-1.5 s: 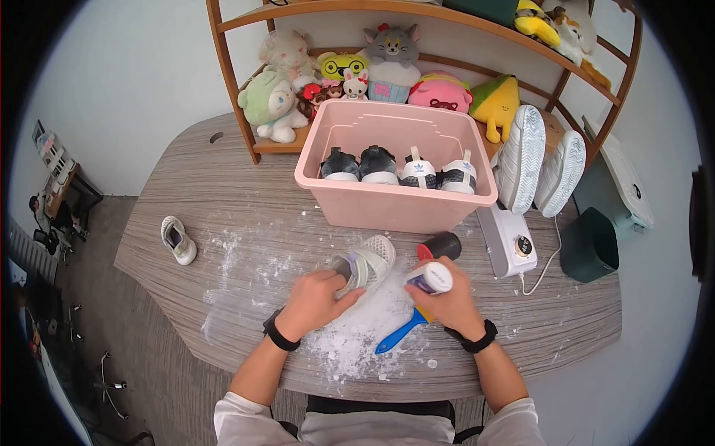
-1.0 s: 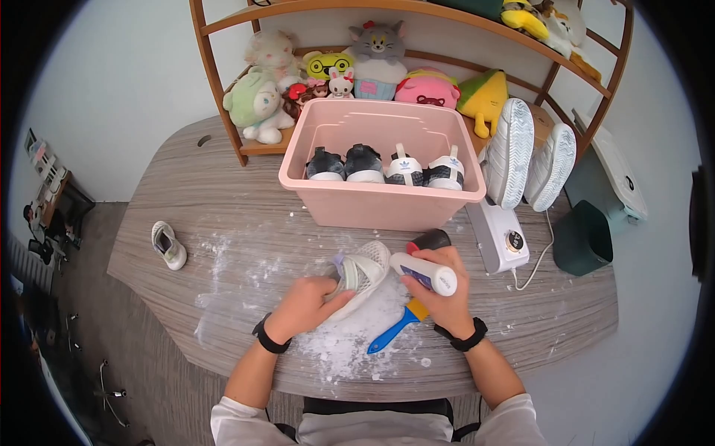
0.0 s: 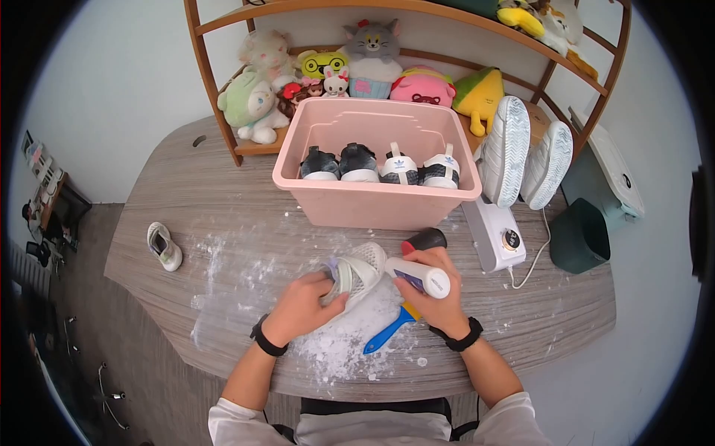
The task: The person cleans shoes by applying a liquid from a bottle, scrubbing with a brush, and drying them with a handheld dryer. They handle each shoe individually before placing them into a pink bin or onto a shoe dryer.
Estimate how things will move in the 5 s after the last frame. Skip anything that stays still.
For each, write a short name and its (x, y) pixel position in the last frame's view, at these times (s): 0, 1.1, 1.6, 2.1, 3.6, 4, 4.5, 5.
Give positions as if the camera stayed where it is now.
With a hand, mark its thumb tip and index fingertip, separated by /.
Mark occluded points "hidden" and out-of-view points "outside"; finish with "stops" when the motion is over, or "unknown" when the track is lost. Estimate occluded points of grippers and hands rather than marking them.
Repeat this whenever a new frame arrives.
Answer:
white bottle with blue label: (419, 278) (424, 257) (426, 260) (427, 259) (426, 253) (424, 256) (417, 258) (420, 264)
left hand: (346, 297)/(332, 296) (350, 300)/(332, 299) (348, 296)/(333, 294) (348, 295)/(331, 298) (349, 294)/(331, 296) (348, 295)/(331, 296) (341, 284)/(323, 296) (338, 290)/(323, 291)
right hand: (397, 282)/(406, 258) (405, 259)/(410, 242) (408, 261)/(411, 247) (427, 257)/(426, 239) (430, 246)/(431, 245) (423, 253)/(427, 244) (417, 261)/(423, 245) (414, 267)/(424, 246)

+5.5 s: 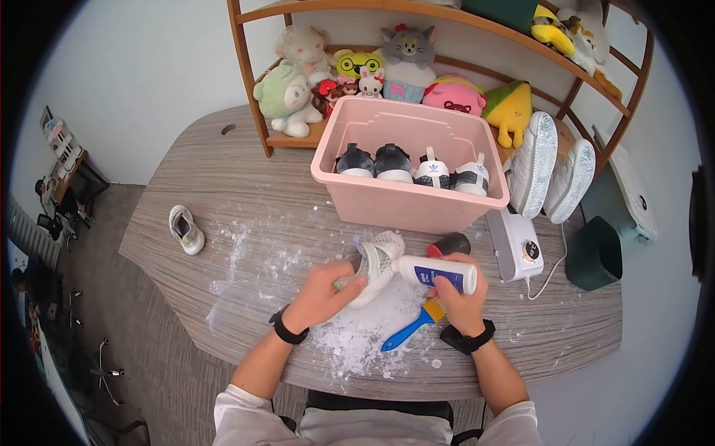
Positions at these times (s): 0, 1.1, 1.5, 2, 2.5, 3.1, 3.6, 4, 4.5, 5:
small white mesh sneaker with green strap: (372, 268) (374, 266) (375, 266) (376, 266) (373, 264) (374, 263) (353, 252) (356, 254) (347, 261) (360, 265)
white bottle with blue label: (437, 274) (434, 286) (430, 293) (425, 297) (429, 293) (446, 285) (426, 302) (423, 308) (425, 289) (438, 278)
left hand: (364, 282)/(347, 286) (367, 284)/(351, 287) (367, 283)/(352, 287) (370, 286)/(353, 289) (365, 279)/(350, 284) (364, 294)/(365, 274) (366, 281)/(355, 271) (367, 282)/(359, 272) (351, 287)/(350, 270) (341, 283)/(338, 248)
right hand: (432, 281)/(443, 259) (423, 293)/(436, 272) (418, 302)/(431, 279) (415, 306)/(426, 284) (421, 303)/(433, 279) (429, 296)/(435, 270) (412, 309)/(418, 285) (407, 315)/(414, 290) (406, 296)/(416, 275) (419, 283)/(431, 265)

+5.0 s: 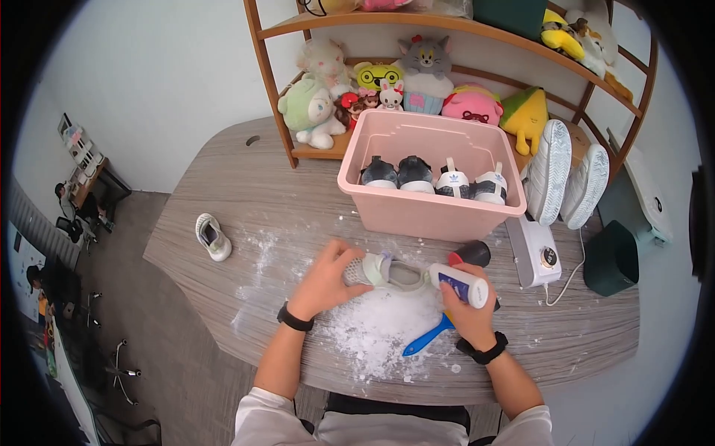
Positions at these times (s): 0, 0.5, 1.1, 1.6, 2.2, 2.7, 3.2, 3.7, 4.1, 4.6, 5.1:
small white mesh sneaker with green strap: (384, 272) (397, 280) (400, 281) (404, 276) (404, 273) (399, 264) (403, 264) (403, 264) (397, 258) stops
white bottle with blue label: (458, 284) (471, 280) (470, 288) (458, 297) (456, 294) (448, 303) (433, 326) (439, 321) (445, 289) (458, 273) (464, 263)
left hand: (366, 289)/(363, 256) (379, 282)/(367, 272) (388, 305)/(374, 280) (394, 302)/(376, 283) (393, 300)/(382, 278) (388, 299)/(381, 279) (388, 304)/(386, 284) (388, 307)/(387, 284) (392, 295)/(380, 256) (383, 288)/(384, 249) (386, 286)/(386, 253)
right hand: (440, 289)/(452, 272) (455, 281)/(466, 266) (452, 287)/(463, 276) (438, 301)/(450, 281) (437, 299)/(449, 279) (429, 313)/(439, 287) (416, 333)/(425, 305) (420, 325)/(429, 302) (432, 297)/(442, 271) (445, 284)/(456, 257) (453, 273)/(463, 257)

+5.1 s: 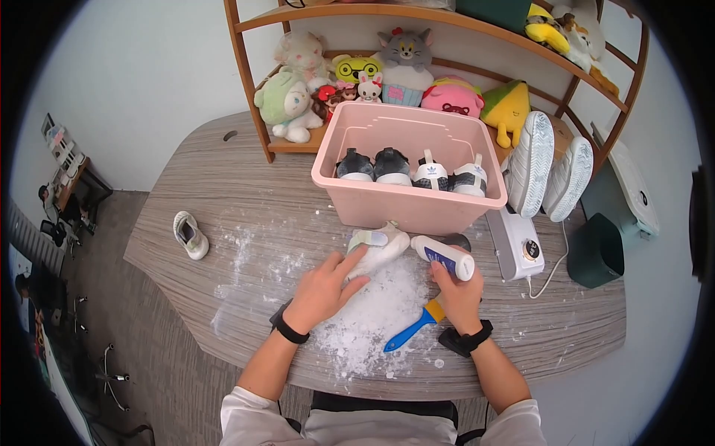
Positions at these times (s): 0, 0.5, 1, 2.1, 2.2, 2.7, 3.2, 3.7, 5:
small white mesh sneaker with green strap: (377, 250) (383, 258) (382, 278) (383, 286) (383, 285) (384, 284) (384, 283) (384, 279) (377, 268)
white bottle with blue label: (444, 256) (457, 255) (451, 255) (477, 257) (487, 252) (488, 256) (485, 254) stops
left hand: (364, 282)/(363, 247) (365, 287)/(372, 265) (356, 294)/(365, 253) (342, 289)/(373, 263) (343, 289)/(373, 262) (344, 291)/(372, 261) (344, 290)/(373, 260) (351, 292)/(370, 258) (372, 295)/(376, 280)
right hand: (433, 267)/(443, 251) (451, 256)/(451, 254) (444, 259)/(448, 257) (466, 263)/(480, 250) (477, 257)/(492, 244) (490, 272)/(492, 249) (495, 281)/(487, 253) (496, 278)/(491, 251) (431, 322)/(420, 312)

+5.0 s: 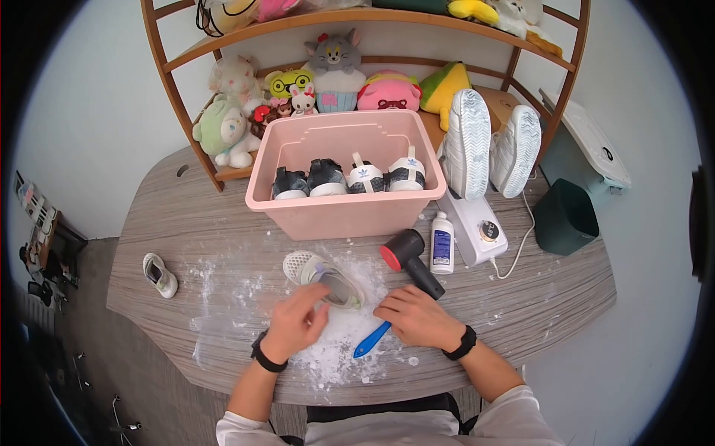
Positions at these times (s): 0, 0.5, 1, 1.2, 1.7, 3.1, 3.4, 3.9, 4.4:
small white mesh sneaker with green strap: (324, 280) (317, 273) (352, 282) (353, 284) (350, 283) (343, 287) stops
black and red handheld dryer: (409, 258) (409, 258) (410, 253) (412, 254) (414, 250) (399, 278) (400, 277) (402, 281) (395, 292)
left hand: (325, 306)/(325, 291) (342, 312)/(325, 304) (337, 312)/(326, 305) (333, 315)/(327, 301) (335, 307)/(322, 305) stops
right hand: (394, 322)/(380, 314) (401, 306)/(391, 296) (416, 283)/(419, 255) (420, 279)/(424, 250) (412, 272)/(421, 255) (393, 299)/(397, 278) (395, 297)/(402, 274) (398, 306)/(404, 278) (392, 314)/(401, 289)

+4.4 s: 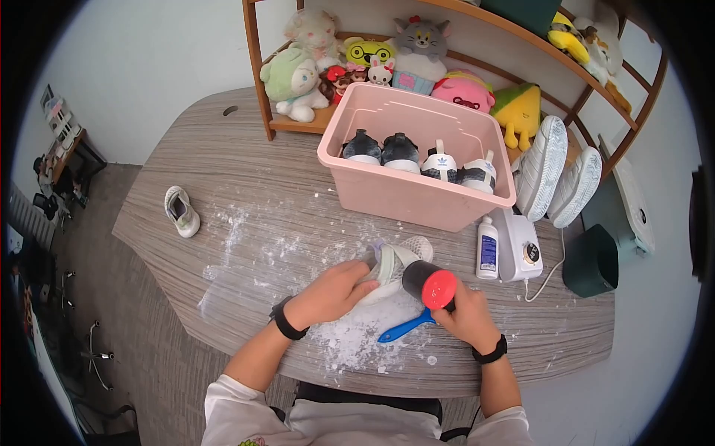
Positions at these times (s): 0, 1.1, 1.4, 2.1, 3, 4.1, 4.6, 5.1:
small white mesh sneaker with green strap: (392, 269) (387, 263) (387, 264) (382, 263) (356, 256) (370, 261) (378, 255) (381, 262)
black and red handheld dryer: (431, 288) (413, 307) (429, 288) (423, 295) (412, 314) (433, 284) (451, 261) (443, 269)
left hand: (376, 285)/(361, 283) (366, 315)/(363, 293) (368, 317)/(363, 295) (358, 304)/(365, 289) (374, 298)/(368, 284) (347, 281)/(347, 240) (361, 284)/(353, 250) (369, 291)/(363, 256)
right hand: (429, 309)/(443, 287) (415, 328)/(421, 299) (426, 312)/(436, 284) (424, 318)/(434, 292) (417, 327)/(423, 304) (435, 303)/(443, 282) (445, 283)/(460, 271) (441, 292)/(451, 271)

